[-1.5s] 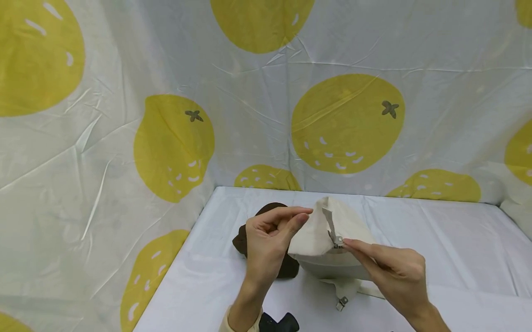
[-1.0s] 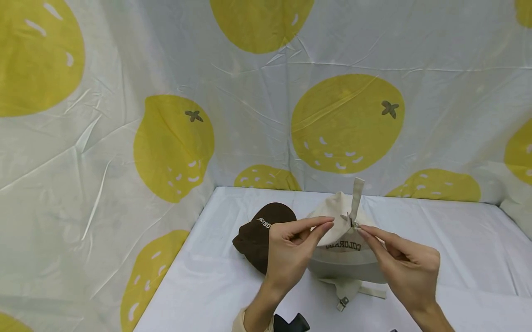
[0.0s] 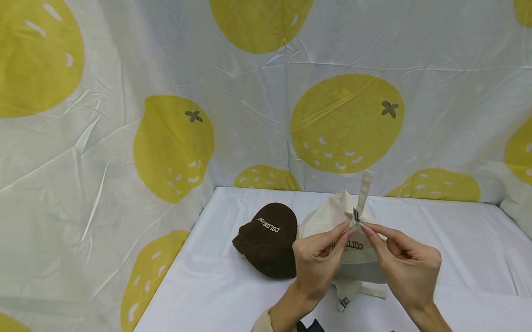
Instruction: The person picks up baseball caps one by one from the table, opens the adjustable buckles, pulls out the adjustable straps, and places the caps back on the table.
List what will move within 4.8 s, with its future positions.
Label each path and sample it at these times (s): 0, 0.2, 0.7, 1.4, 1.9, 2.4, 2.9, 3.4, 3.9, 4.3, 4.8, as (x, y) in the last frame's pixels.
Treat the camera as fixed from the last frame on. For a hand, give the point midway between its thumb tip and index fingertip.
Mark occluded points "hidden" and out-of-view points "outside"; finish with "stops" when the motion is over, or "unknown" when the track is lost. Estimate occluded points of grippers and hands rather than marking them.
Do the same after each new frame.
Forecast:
left hand: (347, 230) (347, 230) (345, 229) (344, 230) (342, 230) (330, 224) (313, 212) (309, 211) (311, 213) (317, 216) (322, 222)
right hand: (364, 230) (362, 231) (360, 233) (365, 232) (373, 229) (384, 223) (389, 222) (386, 222) (372, 230) (365, 237) (361, 243)

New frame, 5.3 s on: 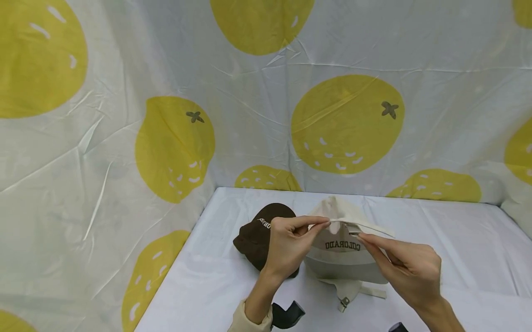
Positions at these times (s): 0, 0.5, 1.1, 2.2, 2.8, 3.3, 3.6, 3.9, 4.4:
cream baseball cap: (344, 240) (344, 241) (340, 240) (335, 245) (336, 248) (337, 255) (339, 262) (339, 266) (342, 267)
left hand: (325, 225) (329, 230) (307, 213) (304, 214) (307, 216) (309, 217) (313, 220) (315, 222) (317, 224)
right hand: (358, 243) (357, 248) (352, 254) (350, 291) (349, 299) (346, 275) (341, 252) (336, 247) (337, 246)

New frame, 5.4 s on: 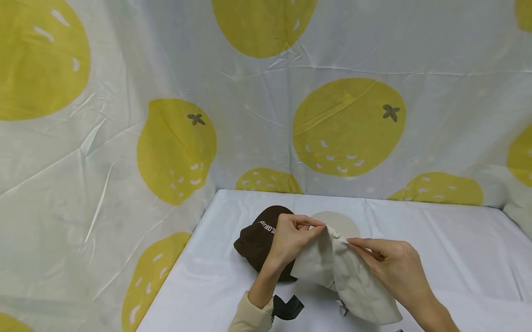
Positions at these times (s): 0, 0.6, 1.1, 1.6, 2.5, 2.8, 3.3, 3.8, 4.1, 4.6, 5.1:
cream baseball cap: (345, 270) (347, 271) (346, 272) (352, 274) (405, 252) (413, 235) (418, 225) (416, 225) (418, 229) (413, 250) (414, 261)
left hand: (320, 228) (322, 229) (321, 230) (327, 235) (378, 214) (387, 202) (394, 194) (393, 196) (395, 203) (392, 229) (390, 245)
right hand: (347, 247) (347, 249) (349, 249) (362, 247) (421, 216) (426, 205) (427, 196) (426, 198) (428, 205) (428, 233) (427, 252)

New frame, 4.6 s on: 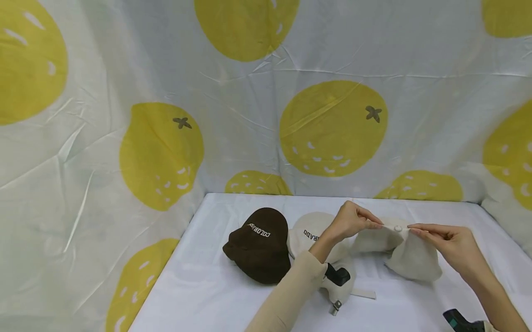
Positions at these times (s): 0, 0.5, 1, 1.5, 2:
cream baseball cap: (397, 247) (399, 257) stops
left hand: (377, 227) (376, 243) (377, 250) (375, 254) (360, 252)
right hand: (411, 229) (411, 249) (411, 257) (409, 261) (414, 254)

